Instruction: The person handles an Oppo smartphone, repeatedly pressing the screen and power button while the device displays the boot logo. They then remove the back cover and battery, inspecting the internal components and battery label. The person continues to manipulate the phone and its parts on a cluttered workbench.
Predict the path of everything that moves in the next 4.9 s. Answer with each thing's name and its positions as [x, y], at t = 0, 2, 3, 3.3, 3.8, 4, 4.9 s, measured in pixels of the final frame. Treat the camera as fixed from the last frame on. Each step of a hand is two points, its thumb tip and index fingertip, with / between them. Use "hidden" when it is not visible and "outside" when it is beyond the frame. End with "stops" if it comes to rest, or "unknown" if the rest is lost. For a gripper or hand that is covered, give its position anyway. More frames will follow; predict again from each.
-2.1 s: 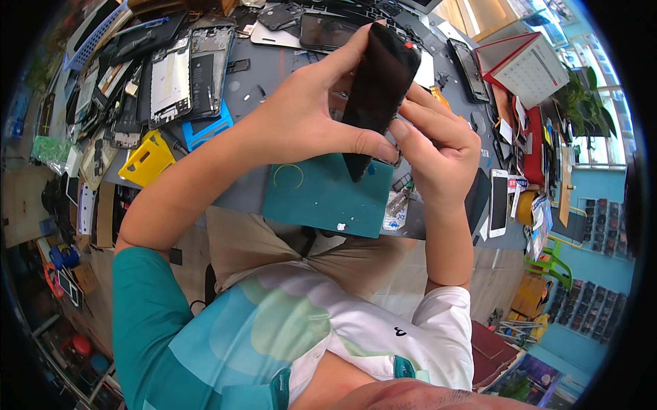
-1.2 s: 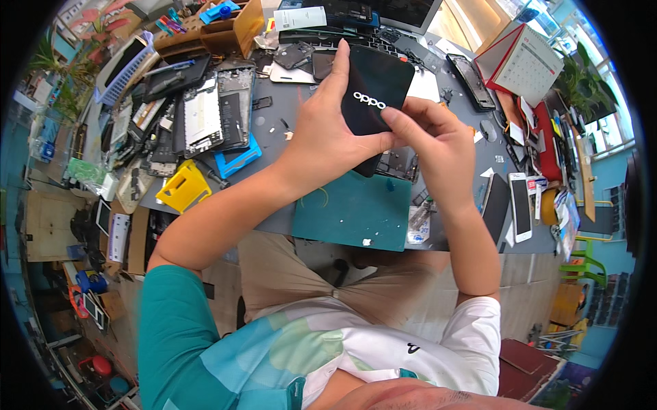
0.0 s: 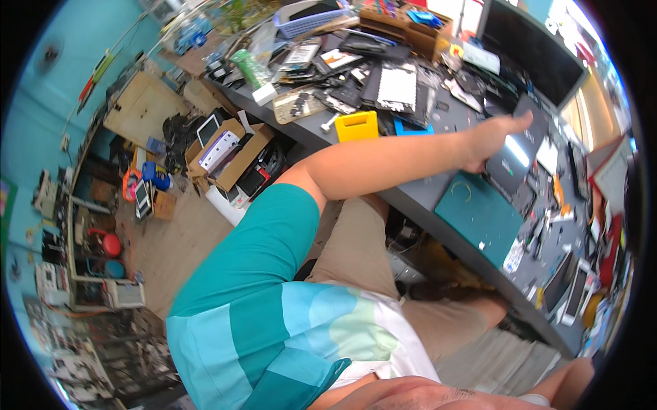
black Oppo smartphone: [515, 150] [508, 140] [511, 139] [510, 132] [509, 131] stops
left hand: [525, 111]/[533, 148] [507, 96]/[526, 139] [511, 100]/[528, 138] [508, 93]/[528, 133] [500, 89]/[527, 130] [499, 88]/[527, 128] [494, 81]/[526, 120]
right hand: [576, 127]/[578, 111] outside/[471, 383] [423, 325]/[431, 326] [523, 179]/[528, 171] [549, 104]/[554, 105] [539, 113]/[550, 106] [508, 149]/[540, 110]

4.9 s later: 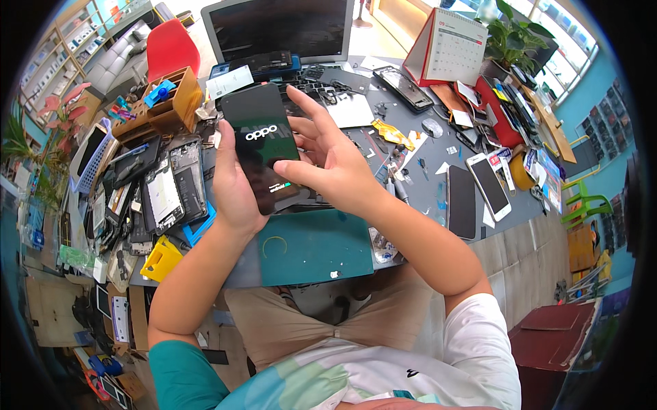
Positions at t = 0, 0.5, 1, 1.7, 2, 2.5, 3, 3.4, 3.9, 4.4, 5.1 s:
left hand: [216, 122]/[281, 119] [219, 122]/[285, 111] [214, 120]/[278, 104] [213, 121]/[278, 105] [213, 121]/[277, 104] [218, 120]/[276, 103] [218, 119]/[277, 103] [218, 118]/[277, 100] [212, 115]/[269, 94] [211, 116]/[271, 100] [197, 125]/[261, 107]
right hand: [279, 171]/[292, 91] [288, 168]/[295, 89] [295, 169]/[295, 86] [295, 172]/[296, 86] [296, 174]/[295, 87] [298, 171]/[294, 87] [298, 168]/[296, 84] [298, 166]/[295, 82] [296, 166]/[299, 83] [293, 167]/[294, 82] [283, 173]/[278, 86]

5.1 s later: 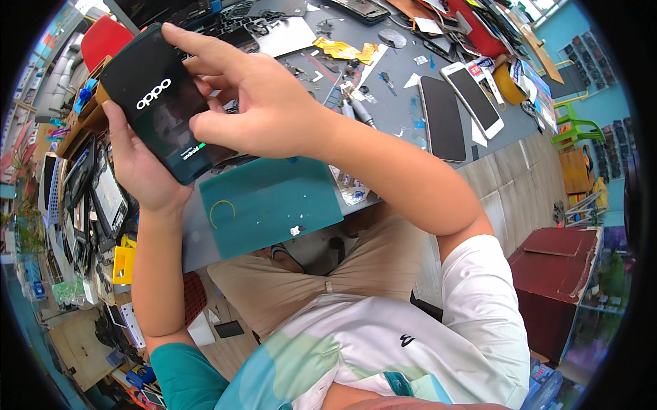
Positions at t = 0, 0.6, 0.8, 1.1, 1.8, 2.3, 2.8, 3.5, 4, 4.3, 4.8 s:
left hand: [102, 112]/[162, 63] [108, 108]/[170, 63] stops
right hand: [202, 127]/[171, 33] [204, 124]/[172, 30] [204, 125]/[172, 30] [203, 125]/[176, 31] [208, 122]/[180, 21] [210, 121]/[180, 20] [211, 121]/[180, 19] [210, 122]/[180, 20] [209, 123]/[178, 22] [210, 121]/[179, 19] [206, 126]/[176, 27]

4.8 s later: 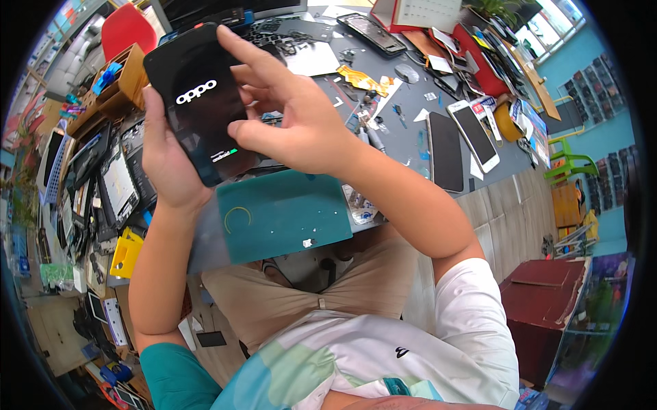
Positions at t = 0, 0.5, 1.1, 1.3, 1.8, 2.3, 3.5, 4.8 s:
left hand: [145, 93]/[215, 66] [141, 96]/[210, 68] [137, 99]/[196, 65] [140, 100]/[201, 64] [137, 101]/[197, 65] [138, 96]/[205, 60] [143, 92]/[215, 66] [142, 92]/[216, 65]

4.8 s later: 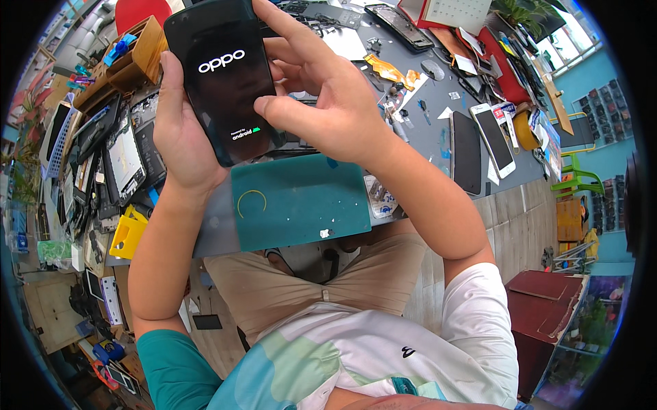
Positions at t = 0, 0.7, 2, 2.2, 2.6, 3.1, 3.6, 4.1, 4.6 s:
black Oppo smartphone: [228, 80] [238, 83] [233, 79] [234, 80] [237, 83] [237, 83] [241, 84] [241, 82] [225, 80]
left hand: [159, 61]/[243, 38] [167, 60]/[247, 36] [168, 54]/[249, 27] [172, 53]/[253, 29] [176, 54]/[256, 31] [175, 52]/[263, 32] [182, 50]/[262, 29] [208, 58]/[263, 48] [198, 58]/[251, 46]
right hand: [268, 106]/outside [265, 108]/[270, 6] [269, 100]/[272, 0] [274, 90]/[273, 3] [277, 78]/[271, 6] [276, 77]/[272, 6] [273, 68]/[271, 12] [272, 64]/[278, 28] [266, 130]/[257, 36]

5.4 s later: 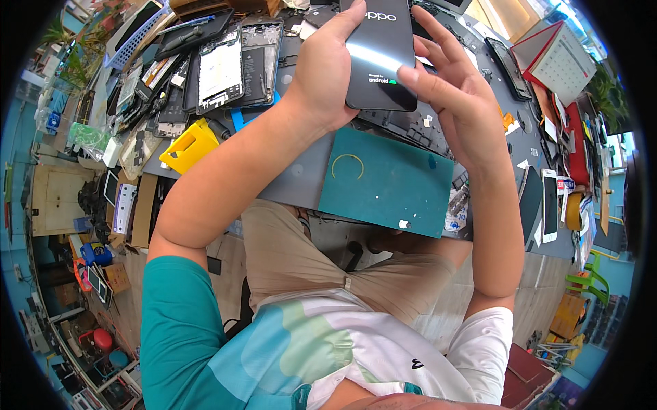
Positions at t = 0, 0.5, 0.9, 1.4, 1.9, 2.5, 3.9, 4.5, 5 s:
black Oppo smartphone: [380, 47] [388, 50] [395, 51] [390, 47] [390, 45] [391, 45] [371, 28] [374, 32] [348, 32]
left hand: [352, 4]/[406, 25] outside/[418, 8] outside/[418, 4] outside/[419, 16] outside/[418, 12] outside/[421, 14] outside/[403, 5] outside/[413, 31] outside/[403, 25]
right hand: [409, 68]/[418, 13] [419, 56]/[433, 6] [422, 58]/[442, 7] [417, 64]/[438, 8] [413, 63]/[440, 4] [414, 66]/[442, 3] [583, 268]/[597, 253] outside outside

